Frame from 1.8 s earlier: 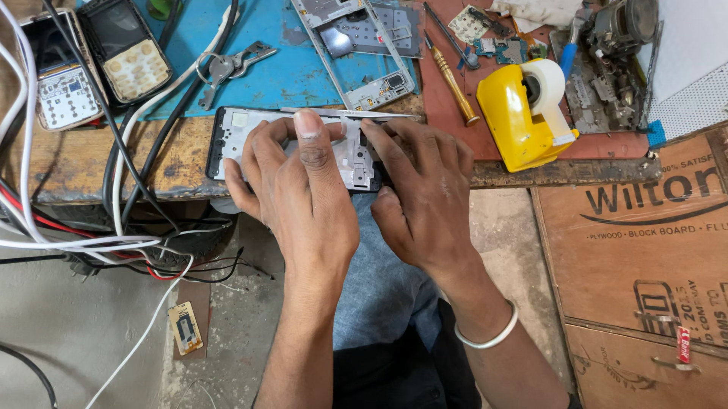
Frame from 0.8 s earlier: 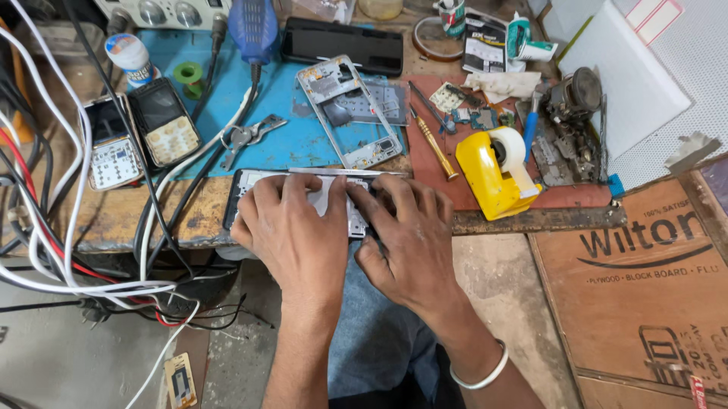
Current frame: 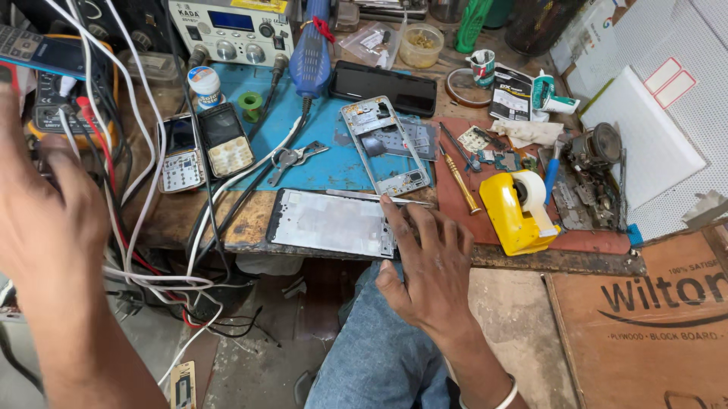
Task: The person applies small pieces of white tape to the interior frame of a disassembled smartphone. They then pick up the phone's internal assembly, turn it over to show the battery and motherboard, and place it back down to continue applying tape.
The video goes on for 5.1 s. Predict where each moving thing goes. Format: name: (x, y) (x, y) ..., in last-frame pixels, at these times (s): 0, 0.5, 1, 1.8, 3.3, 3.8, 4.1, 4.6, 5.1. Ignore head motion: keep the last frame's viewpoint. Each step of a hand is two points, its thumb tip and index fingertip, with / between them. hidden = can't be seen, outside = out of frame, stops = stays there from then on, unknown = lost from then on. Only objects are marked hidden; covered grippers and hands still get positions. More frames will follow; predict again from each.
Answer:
smartphone internal assembly with silver plate and battery: (334, 224) (330, 222) (330, 222) (335, 215) (353, 183) (367, 235) (382, 299) (400, 326) (405, 324)
left hand: (50, 161)/(20, 125) (22, 99)/(40, 63) (213, 191)/(210, 159) (363, 241)/(349, 193) (325, 264)/(314, 229) (346, 267)/(349, 234) (365, 322)/(363, 287) (391, 371)/(384, 322) (390, 374)/(385, 326)
right hand: (377, 263)/(389, 198) (371, 260)/(383, 199) (369, 259)/(378, 203) (364, 253)/(395, 188) (420, 227)/(423, 214) (430, 278)/(421, 264) (426, 289)/(427, 255) (414, 314)/(406, 255) (413, 319)/(415, 259)

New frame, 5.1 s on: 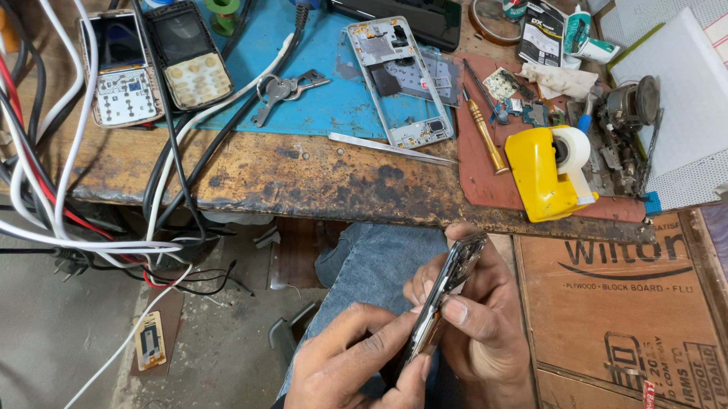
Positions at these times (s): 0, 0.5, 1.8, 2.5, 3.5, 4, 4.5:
smartphone internal assembly with silver plate and battery: (440, 309) (435, 324) (403, 307) (404, 312) (376, 296) (390, 278) (394, 277)
left hand: (418, 363)/(417, 311) (406, 363)/(404, 313) (375, 334)/(377, 299) (383, 351)/(376, 302) (352, 320)/(350, 278) (367, 305)/(362, 262) (374, 309)/(370, 268)
right hand: (453, 306)/(451, 232) (444, 306)/(448, 258) (472, 302)/(451, 275) (448, 301)/(440, 267) (610, 319)/outside (429, 292)/(426, 246) (433, 293)/(433, 248)

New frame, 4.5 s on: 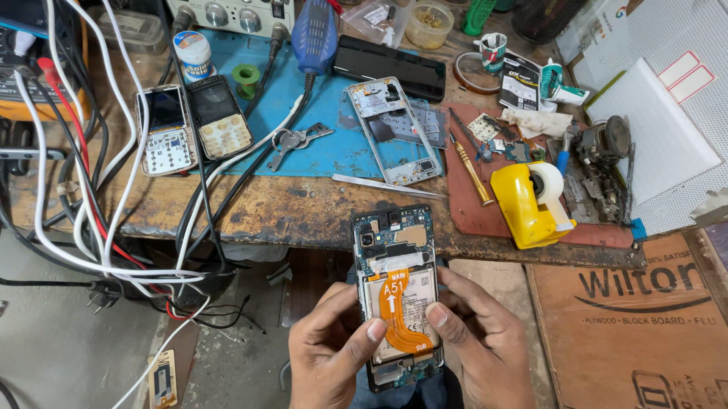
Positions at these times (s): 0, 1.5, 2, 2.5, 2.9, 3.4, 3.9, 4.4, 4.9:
smartphone internal assembly with silver plate and battery: (398, 298) (371, 201) (384, 142) (386, 138) (381, 141) (373, 153) (376, 162) (375, 154) (373, 151)
left hand: (380, 326)/(376, 289) (343, 220)/(340, 190) (345, 154)/(363, 128) (344, 156)/(366, 129) (338, 157)/(370, 130) (318, 161)/(363, 129) (323, 165)/(363, 134) (294, 168)/(360, 126) (294, 169)/(358, 130)
right hand: (434, 311)/(433, 271) (545, 271)/(495, 275) (506, 213)/(466, 217) (502, 208)/(468, 217) (492, 207)/(464, 215) (400, 229)/(401, 209) (398, 237)/(396, 210) (483, 216)/(463, 207) (472, 209)/(456, 207)

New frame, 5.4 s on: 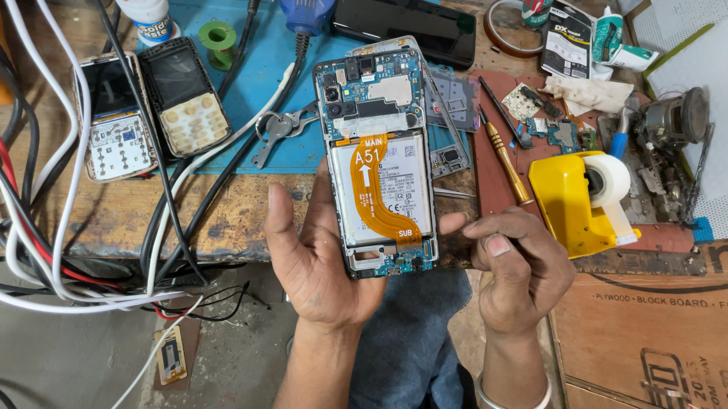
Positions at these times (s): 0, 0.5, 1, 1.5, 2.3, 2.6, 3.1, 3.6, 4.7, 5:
smartphone internal assembly with silver plate and battery: (377, 165) (330, 153) (371, 206) (397, 174) (389, 184) (393, 183) (409, 202) (419, 206) (444, 205) (435, 202)
left hand: (268, 193)/(357, 139) (274, 183)/(347, 119) (357, 197)/(350, 133) (272, 189)/(360, 129) (408, 213)/(363, 143) (410, 211)/(371, 149) (422, 231)/(388, 165) (433, 238)/(403, 172) (448, 246)/(429, 173) (442, 245)/(423, 172)
right hand: (500, 238)/(479, 230) (499, 242)/(478, 229) (500, 239)/(479, 234) (506, 236)/(489, 248) (468, 219)/(471, 220) (477, 224)/(476, 222) (482, 241)/(498, 199) (459, 248)/(460, 160) (424, 290)/(412, 198) (428, 298)/(418, 210)

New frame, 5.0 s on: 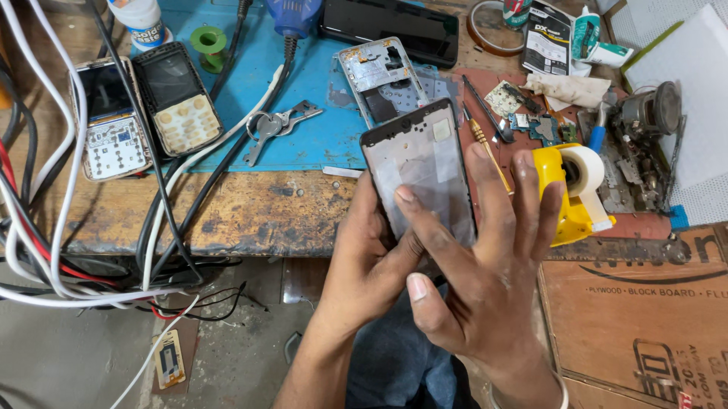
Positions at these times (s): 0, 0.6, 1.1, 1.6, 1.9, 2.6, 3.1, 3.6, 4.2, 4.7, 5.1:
smartphone internal assembly with silver plate and battery: (421, 187) (387, 190) (370, 187) (359, 183) (361, 184) (352, 187) (357, 190) (362, 191) (354, 191) (317, 189) (322, 197)
left hand: (429, 227)/(410, 159) (283, 175)/(383, 136) (303, 176)/(376, 140) (294, 181)/(365, 140) (299, 184)/(365, 141) (279, 179)/(357, 141) (279, 182)/(364, 147) (276, 182)/(370, 145) (270, 188)/(357, 150) (243, 220)/(310, 142) (242, 231)/(315, 149)
right hand: (413, 273)/(404, 193) (386, 305)/(396, 256) (360, 299)/(353, 255) (363, 300)/(350, 256) (352, 310)/(365, 241) (371, 330)/(371, 323) (375, 327)/(374, 320) (374, 327)/(374, 318) (373, 326)/(373, 320) (379, 330)/(380, 320) (375, 333)/(376, 325)

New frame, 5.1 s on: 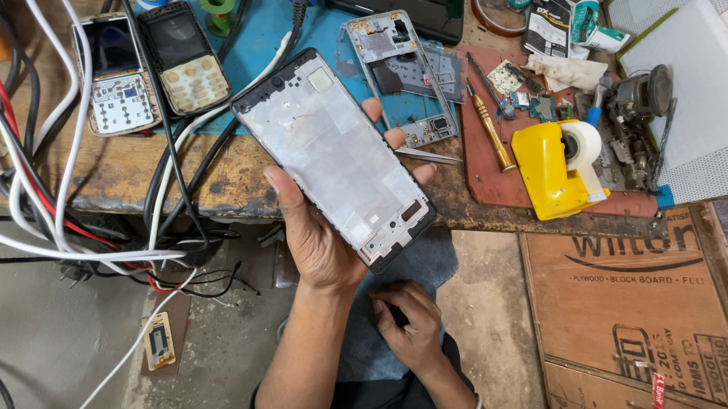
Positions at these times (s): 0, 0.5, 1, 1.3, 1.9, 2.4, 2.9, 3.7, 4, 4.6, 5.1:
smartphone internal assembly with silver plate and battery: (333, 160) (324, 169) (346, 187) (376, 199) (347, 174) (359, 175) stops
small piece of white tape: hidden hidden hidden hidden hidden hidden (595, 182) (597, 217) (601, 215) (604, 209) (575, 238)
left hand: (265, 176)/(334, 105) (284, 210)/(314, 117) (352, 230)/(281, 146) (404, 251)/(293, 147) (329, 245)/(246, 218) (553, 258)/(548, 203) (592, 216)/(616, 131) (586, 210)/(620, 131) (606, 212)/(616, 136) (618, 201)/(621, 134) (635, 222)/(634, 170)
right hand: (377, 302)/(378, 293) (377, 302)/(376, 295) (422, 293)/(454, 290) (413, 241)/(427, 225) (375, 218)/(362, 192) (704, 219)/(671, 201) (630, 177)/(612, 187) (615, 214)/(602, 214) (623, 215)/(601, 212) (613, 221)/(592, 215) (624, 277)/(592, 256)

